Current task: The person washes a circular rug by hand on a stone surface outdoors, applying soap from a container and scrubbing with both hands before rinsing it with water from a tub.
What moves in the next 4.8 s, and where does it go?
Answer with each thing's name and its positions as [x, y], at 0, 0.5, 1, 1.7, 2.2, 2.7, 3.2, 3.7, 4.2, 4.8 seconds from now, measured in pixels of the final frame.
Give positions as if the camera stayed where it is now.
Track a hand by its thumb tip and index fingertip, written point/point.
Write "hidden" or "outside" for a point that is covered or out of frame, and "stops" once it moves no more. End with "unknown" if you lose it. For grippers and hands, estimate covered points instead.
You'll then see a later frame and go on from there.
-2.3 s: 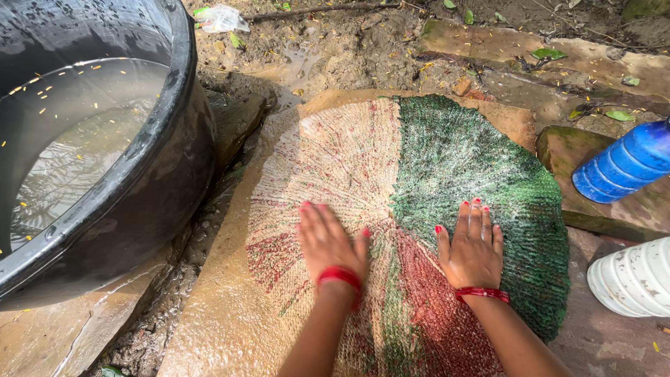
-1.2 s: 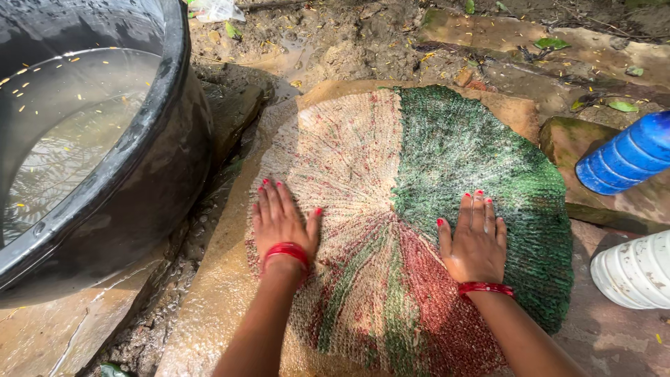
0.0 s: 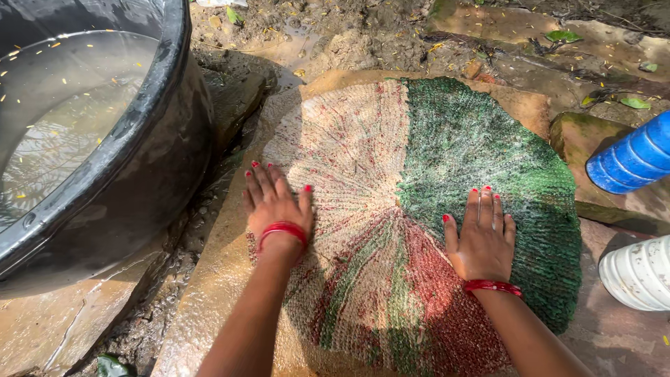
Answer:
left hand: [319, 184]/[276, 161] [344, 201]/[317, 165] [362, 212]/[345, 178] [337, 206]/[317, 173] stops
right hand: [451, 218]/[477, 193] [446, 220]/[473, 193] [422, 232]/[426, 191] [390, 238]/[430, 213] [475, 229]/[518, 207] [462, 233]/[494, 197] [395, 249]/[410, 209] [330, 265]/[343, 223] [365, 245]/[395, 209] [347, 253]/[377, 214]

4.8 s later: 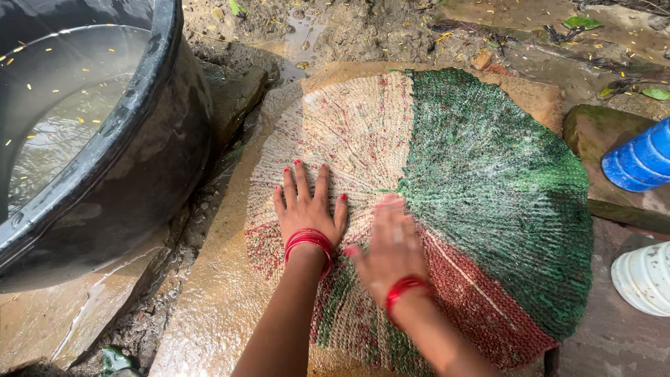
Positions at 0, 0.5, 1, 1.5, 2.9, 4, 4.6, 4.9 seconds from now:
left hand: [343, 198]/[323, 166] [343, 203]/[323, 172] [340, 202]/[320, 169] [336, 201]/[319, 170] [335, 203]/[315, 171] [382, 242]/[346, 202] [399, 239]/[373, 194] [363, 172]/[334, 138]
right hand: [355, 248]/[386, 208] [456, 206]/[493, 183] [475, 207]/[496, 167] [442, 218]/[467, 174] [453, 209]/[501, 195] [402, 211]/[424, 176] stops

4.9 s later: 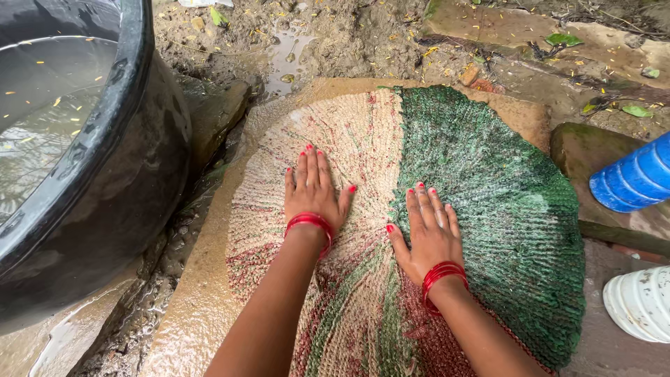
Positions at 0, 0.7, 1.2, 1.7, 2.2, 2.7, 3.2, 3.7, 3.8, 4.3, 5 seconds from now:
left hand: [353, 186]/[322, 150] [382, 185]/[330, 143] [373, 171]/[336, 137] [375, 200]/[358, 159] [379, 221]/[361, 179] [352, 178]/[328, 146] [298, 188]/[283, 157] [298, 183]/[282, 155] [298, 182]/[282, 155] [306, 178]/[288, 153] [304, 180]/[281, 151]
right hand: [393, 224]/[414, 187] [403, 218]/[418, 183] [399, 219]/[412, 189] [396, 221]/[412, 189] [394, 223]/[411, 191] [393, 226]/[414, 189] [316, 233]/[317, 184] [308, 215]/[322, 171] [307, 227]/[311, 184] [317, 179]/[327, 143] [408, 141]/[417, 108]

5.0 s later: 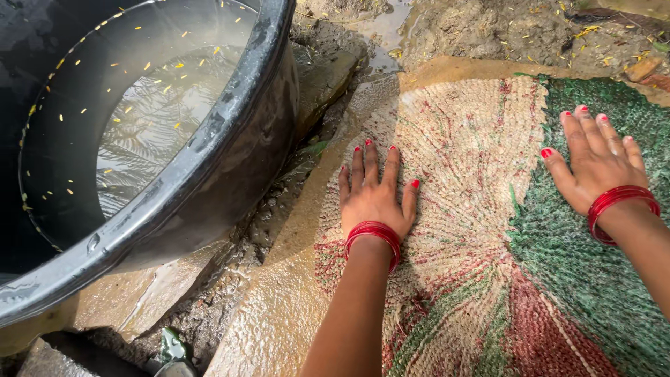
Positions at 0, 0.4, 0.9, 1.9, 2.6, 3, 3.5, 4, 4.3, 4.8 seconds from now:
left hand: [412, 185]/[391, 146] [414, 184]/[394, 145] [413, 186]/[392, 147] [405, 187]/[390, 149] [409, 186]/[393, 147] [410, 195]/[393, 153] [414, 244]/[386, 194] [415, 256]/[394, 204] [414, 264]/[396, 212] [412, 264]/[394, 213]
right hand: [549, 156]/[573, 115] [424, 169]/[457, 135] [432, 186]/[433, 140] [418, 173]/[430, 131] [420, 209]/[439, 162] [421, 367]/[428, 302] [418, 359]/[430, 303] outside/[394, 328] [428, 323]/[469, 266] [472, 325]/[501, 263]

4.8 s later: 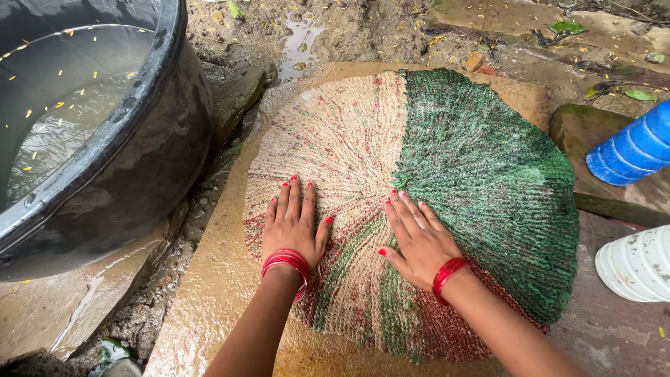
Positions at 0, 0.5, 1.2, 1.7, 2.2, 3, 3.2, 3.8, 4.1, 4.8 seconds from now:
left hand: [326, 215]/[306, 180] [327, 216]/[308, 181] [372, 201]/[326, 172] [415, 186]/[399, 150] [457, 217]/[450, 155] [449, 189]/[437, 157] [433, 220]/[425, 184] [430, 213]/[426, 177] [446, 169]/[432, 141] [447, 178]/[428, 151]
right hand: [377, 247]/[386, 195] [372, 218]/[387, 172] [456, 175]/[479, 145] [472, 166]/[490, 147] [470, 166]/[482, 151] [465, 167]/[482, 151] stops

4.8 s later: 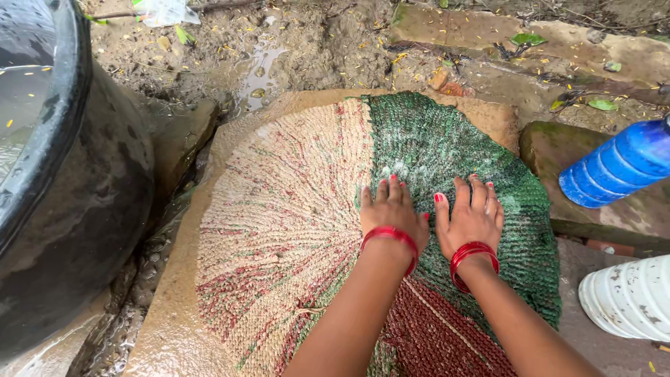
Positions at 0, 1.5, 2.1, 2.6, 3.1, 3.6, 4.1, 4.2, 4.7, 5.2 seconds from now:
left hand: [424, 212]/[402, 179] [279, 243]/[268, 207] [277, 246]/[262, 210] [278, 243]/[258, 209] [276, 242]/[259, 207] [275, 243]/[258, 206] [277, 248]/[262, 205] [277, 247]/[261, 204] [278, 243]/[243, 208] [287, 241]/[239, 213]
right hand: [440, 195]/[460, 176] [312, 212]/[305, 169] [284, 202]/[290, 158] [263, 180]/[286, 142] [414, 122]/[452, 103] [401, 148]/[421, 108] [361, 175]/[356, 144] [400, 153]/[409, 116] [346, 166]/[346, 133] [269, 218]/[248, 188]

